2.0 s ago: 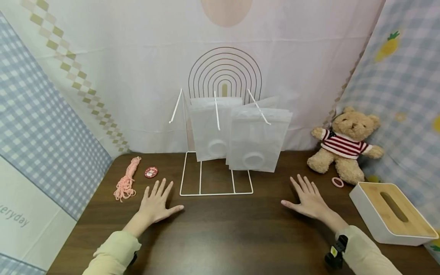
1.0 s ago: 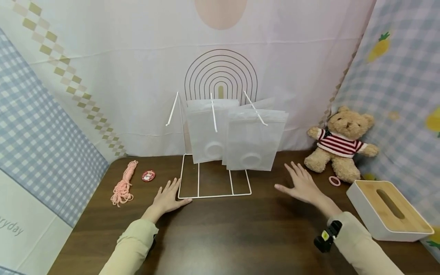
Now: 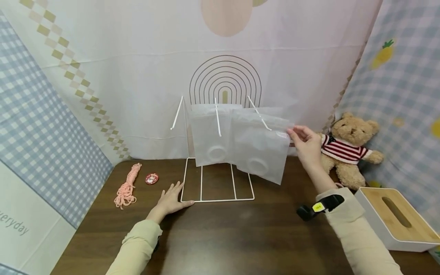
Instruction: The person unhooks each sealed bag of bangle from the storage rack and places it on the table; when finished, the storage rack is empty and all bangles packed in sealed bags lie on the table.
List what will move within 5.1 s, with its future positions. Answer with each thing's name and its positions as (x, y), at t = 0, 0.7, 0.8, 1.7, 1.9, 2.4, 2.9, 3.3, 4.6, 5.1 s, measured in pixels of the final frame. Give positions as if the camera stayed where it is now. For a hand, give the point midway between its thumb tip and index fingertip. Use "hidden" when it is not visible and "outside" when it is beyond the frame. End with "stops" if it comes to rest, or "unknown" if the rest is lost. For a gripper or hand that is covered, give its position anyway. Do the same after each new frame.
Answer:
white sealed bag with pale bangle: (261, 150) (269, 162) (271, 160) (297, 188) (290, 189) (285, 182) (298, 199) stops
white sealed bag with dark bangle: hidden (252, 143) (252, 143) (252, 143) (252, 143) (252, 143) (252, 143) (256, 143) (302, 194) (308, 239)
right hand: (289, 130) (295, 133) (298, 134) (316, 158) (309, 158) (300, 160) (292, 139) (284, 126) (340, 171) (323, 206)

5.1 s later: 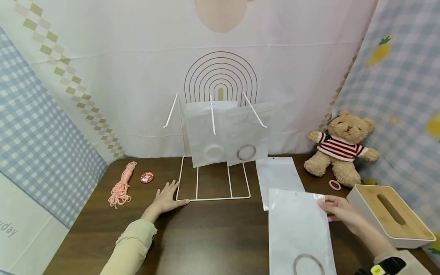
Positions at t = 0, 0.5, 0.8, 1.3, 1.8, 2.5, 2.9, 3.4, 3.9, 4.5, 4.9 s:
white sealed bag with dark bangle: (300, 235) (300, 246) stops
white sealed bag with dark bangle: (247, 135) (247, 135) (247, 135) (247, 135) (248, 136) (255, 149) (263, 158) (255, 178) (236, 223) (239, 241) (240, 242)
right hand: (317, 202) (314, 220) (313, 209) (282, 138) (274, 108) (284, 124) (291, 132) (285, 155) (258, 185) (256, 210) (256, 210)

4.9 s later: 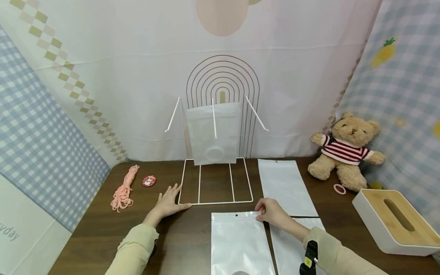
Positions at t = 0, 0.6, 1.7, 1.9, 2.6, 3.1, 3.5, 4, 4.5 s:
white sealed bag with pale bangle: (214, 135) (214, 135) (214, 136) (214, 138) (220, 157) (219, 167) (216, 172) (184, 216) (171, 229)
left hand: (187, 194) (187, 194) (193, 122) (193, 120) (192, 136) (191, 145) (184, 151) (154, 185) (149, 193)
right hand: (258, 214) (246, 188) stops

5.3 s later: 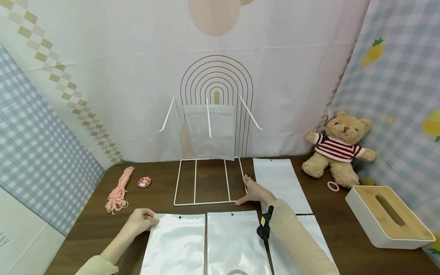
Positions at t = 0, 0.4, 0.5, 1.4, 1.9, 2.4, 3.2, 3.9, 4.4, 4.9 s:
white sealed bag with pale bangle: (210, 132) (210, 132) (210, 132) (210, 132) (209, 135) (210, 157) (196, 174) hidden hidden (117, 251)
left hand: (158, 221) (160, 215) (166, 205) (188, 118) (190, 122) (184, 131) (163, 142) unknown

